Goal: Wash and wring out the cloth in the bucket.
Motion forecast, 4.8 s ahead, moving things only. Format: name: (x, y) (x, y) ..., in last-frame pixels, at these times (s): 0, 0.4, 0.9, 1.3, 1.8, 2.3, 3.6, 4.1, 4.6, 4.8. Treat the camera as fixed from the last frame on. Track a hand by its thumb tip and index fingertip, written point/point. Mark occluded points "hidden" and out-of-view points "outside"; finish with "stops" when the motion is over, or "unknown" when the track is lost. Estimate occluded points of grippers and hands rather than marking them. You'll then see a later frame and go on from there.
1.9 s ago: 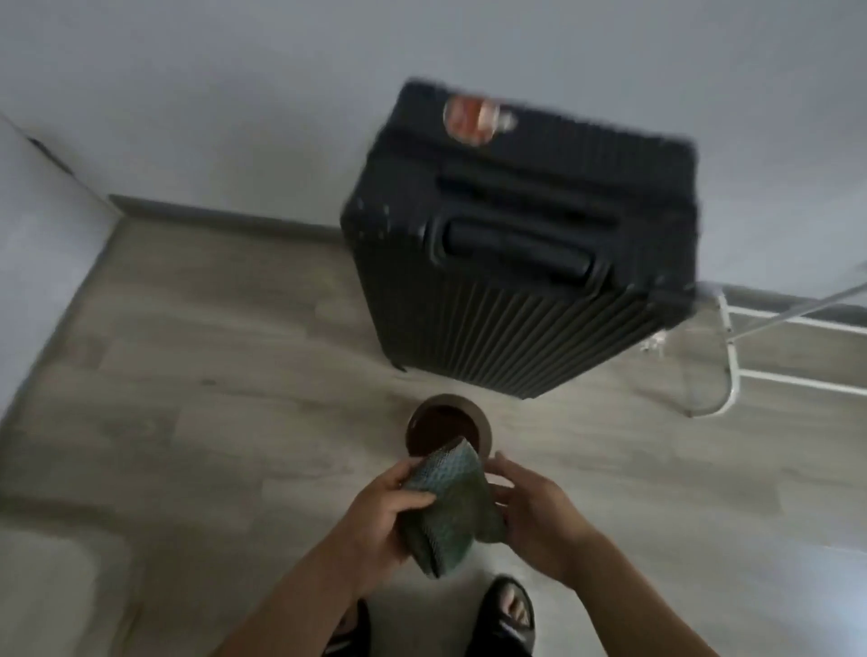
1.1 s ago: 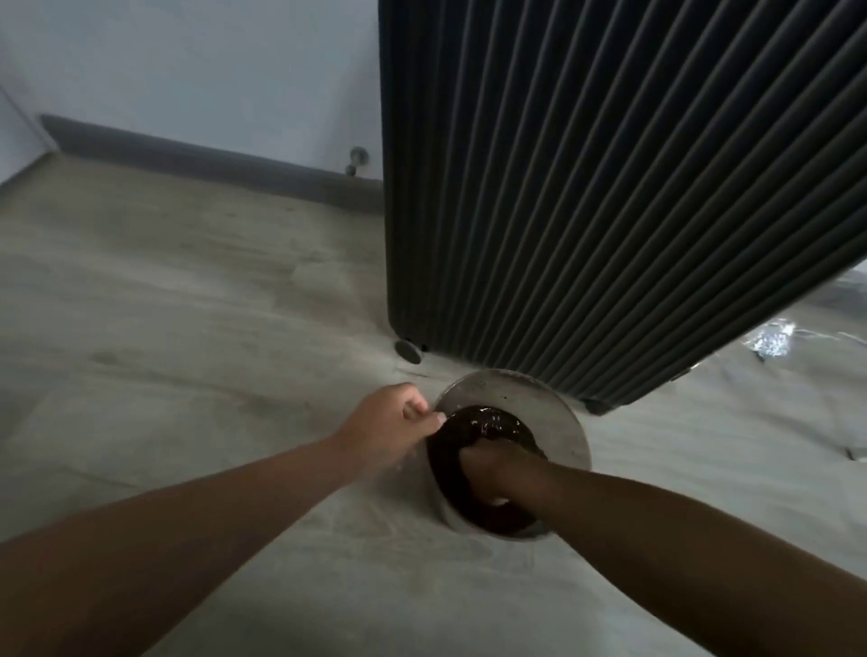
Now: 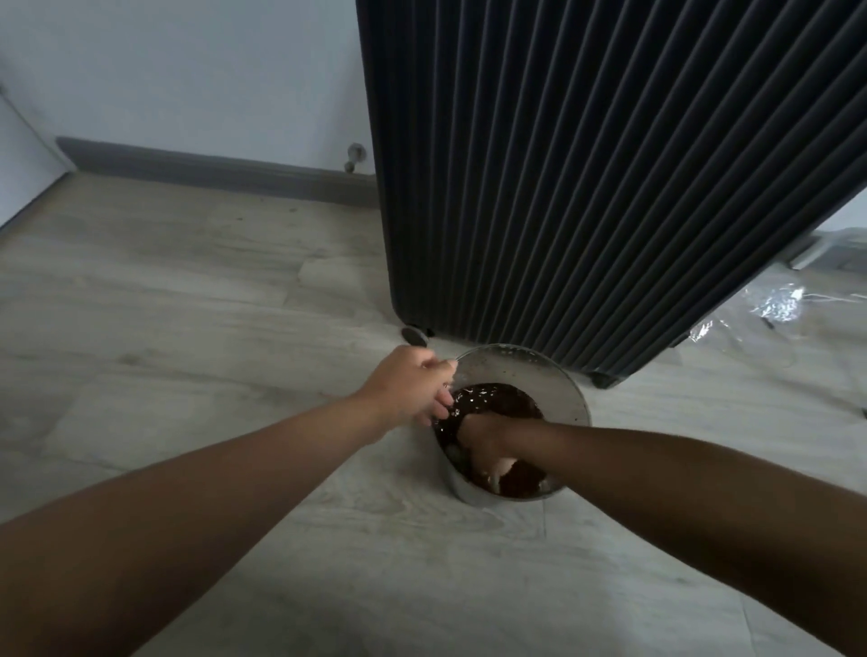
teal knitted cleaning cloth: (507, 433) (524, 389) (522, 418) (496, 378) (496, 390) (512, 414) (497, 376) (529, 452) (526, 408) (536, 396)
left hand: (450, 358)/(449, 381) (480, 365)/(490, 357) (502, 402)/(502, 393) (491, 395)/(508, 394) (503, 423)/(507, 406) (502, 398)/(506, 399) unknown
right hand: (484, 465)/(473, 456) (550, 375)/(513, 362) (520, 381)/(535, 388) (477, 376)/(492, 407) (514, 356)/(508, 395) (511, 340)/(490, 375) (477, 359)/(477, 392) (533, 353)/(526, 373) (533, 350)/(521, 350) (546, 347)/(513, 354)

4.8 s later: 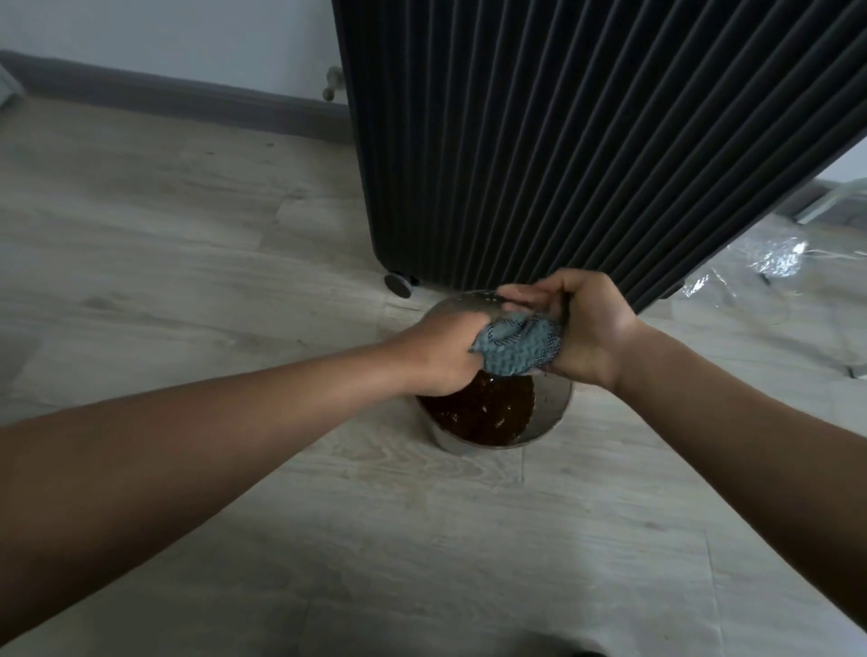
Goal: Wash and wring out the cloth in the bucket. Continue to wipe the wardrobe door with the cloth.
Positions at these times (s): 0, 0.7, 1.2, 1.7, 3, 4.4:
teal knitted cleaning cloth: (515, 344) (523, 369) (485, 318) hidden (498, 343) hidden
left hand: (489, 345)/(515, 330) (496, 319)/(504, 305) (478, 339)/(529, 283) (470, 350)/(471, 355) (483, 367)/(488, 364) unknown
right hand: (529, 292)/(493, 300) (487, 371)/(472, 388) (477, 380)/(512, 362) (482, 372)/(488, 378) (499, 351)/(500, 351) unknown

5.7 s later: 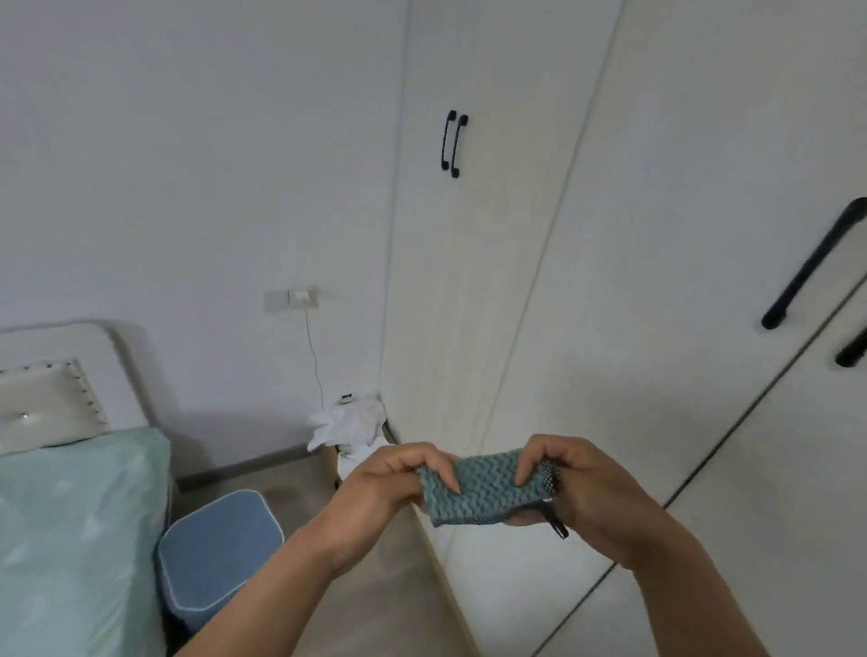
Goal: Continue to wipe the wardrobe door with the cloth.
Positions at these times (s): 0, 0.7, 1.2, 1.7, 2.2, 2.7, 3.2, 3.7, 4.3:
teal knitted cleaning cloth: (485, 489) (418, 307) (447, 275) (433, 251) (482, 203) (564, 156) (567, 125) (556, 104) (538, 105)
left hand: (433, 493)/(458, 493) (405, 296)/(418, 279) (452, 260)/(458, 254) (456, 243)/(444, 239) (457, 174)/(459, 172) (456, 154)/(454, 119) (453, 196)/(456, 145) stops
right hand: (526, 482)/(523, 492) (425, 316)/(427, 302) (452, 259)/(454, 262) (444, 242)/(455, 252) (490, 196)/(493, 189) (553, 178)/(562, 158) (555, 149)/(567, 127) (552, 119)/(558, 102) (537, 117)/(539, 102)

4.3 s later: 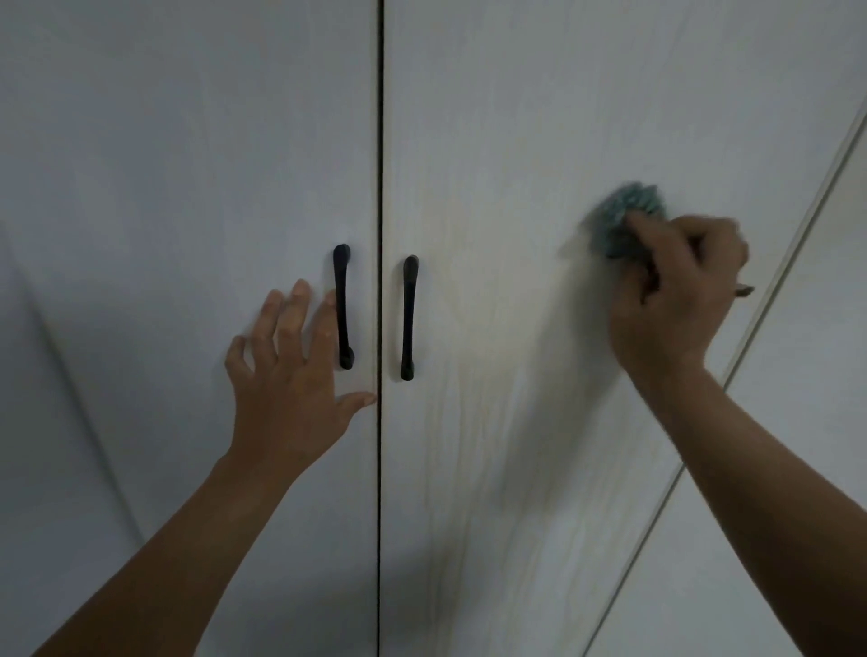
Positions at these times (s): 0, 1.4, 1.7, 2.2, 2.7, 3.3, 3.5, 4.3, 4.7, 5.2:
teal knitted cleaning cloth: (631, 224) (478, 190) (473, 329) (473, 330) (454, 241) (510, 259) (467, 360) (456, 362) (459, 378) (491, 375)
left hand: (369, 405)/(320, 300) (371, 405)/(323, 301) (378, 394)/(322, 297) (386, 393)/(325, 296) (386, 392)/(323, 296) (385, 397)/(324, 297) (383, 396)/(325, 296) (386, 389)/(322, 297) stops
right hand: (658, 249)/(642, 220) (496, 199)/(476, 181) (468, 324)/(452, 319) (477, 324)/(455, 319) (401, 293)/(402, 295) (509, 276)/(496, 258) (451, 378)/(431, 355) (436, 384)/(424, 380) (443, 396)/(432, 394) (473, 390)/(458, 385)

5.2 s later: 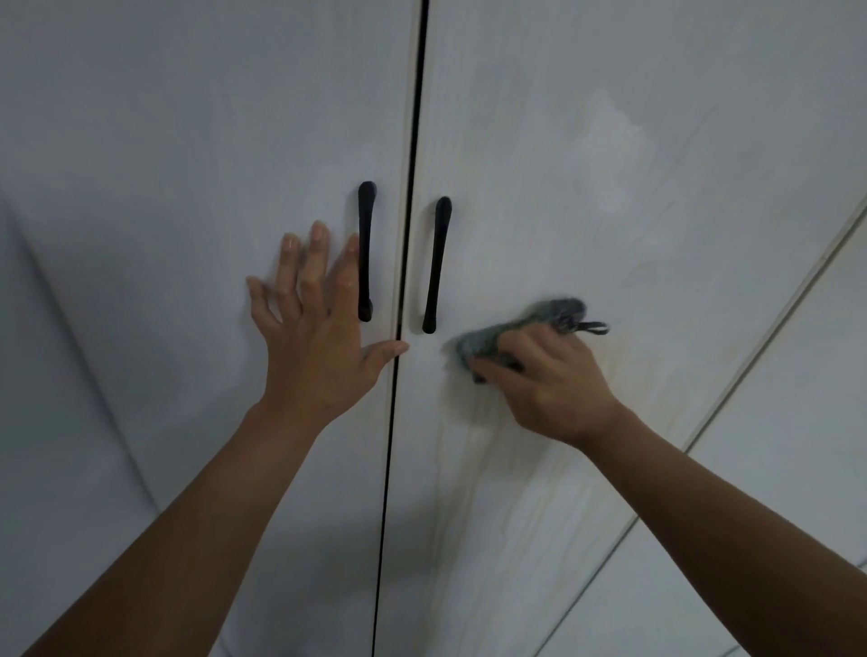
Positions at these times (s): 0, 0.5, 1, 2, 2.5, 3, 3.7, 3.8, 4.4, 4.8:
teal knitted cleaning cloth: (518, 333) (575, 334) (625, 345) (698, 347) (672, 400) (639, 420) (686, 329) (641, 345) (537, 414) (516, 396)
left hand: (405, 343)/(343, 240) (406, 340)/(341, 239) (404, 340)/(343, 237) (418, 338)/(348, 238) (415, 341)/(348, 239) (414, 354)/(349, 252) (410, 388)/(346, 279) stops
right hand: (499, 348)/(482, 342) (551, 348)/(535, 333) (596, 353)/(585, 338) (678, 355)/(667, 335) (657, 398)/(650, 379) (646, 436)/(648, 405) (673, 367)/(684, 327) (640, 375)/(648, 336) (538, 416)/(520, 393) (516, 401)/(505, 374)

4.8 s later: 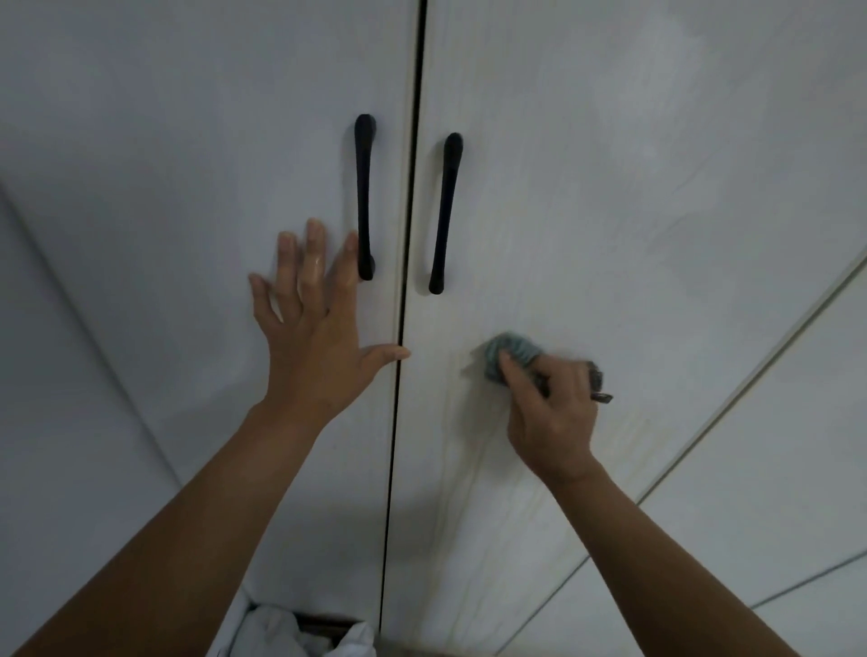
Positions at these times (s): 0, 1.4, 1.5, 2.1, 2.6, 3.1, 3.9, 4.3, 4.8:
teal knitted cleaning cloth: (528, 363) (434, 394) (435, 380) (502, 349) (538, 381) (567, 407) (680, 362) (705, 367) (697, 382)
left hand: (411, 351)/(342, 232) (406, 339)/(341, 237) (406, 339)/(340, 237) (409, 349)/(338, 234) (414, 377)/(334, 284) (402, 393)/(335, 291) stops
right hand: (528, 368)/(517, 339) (417, 406)/(406, 398) (415, 392)/(404, 384) (490, 361)/(467, 355) (529, 386)/(501, 381) (557, 410)/(532, 401) (655, 366)/(644, 354) (711, 376)/(704, 359) (705, 396)/(699, 378)

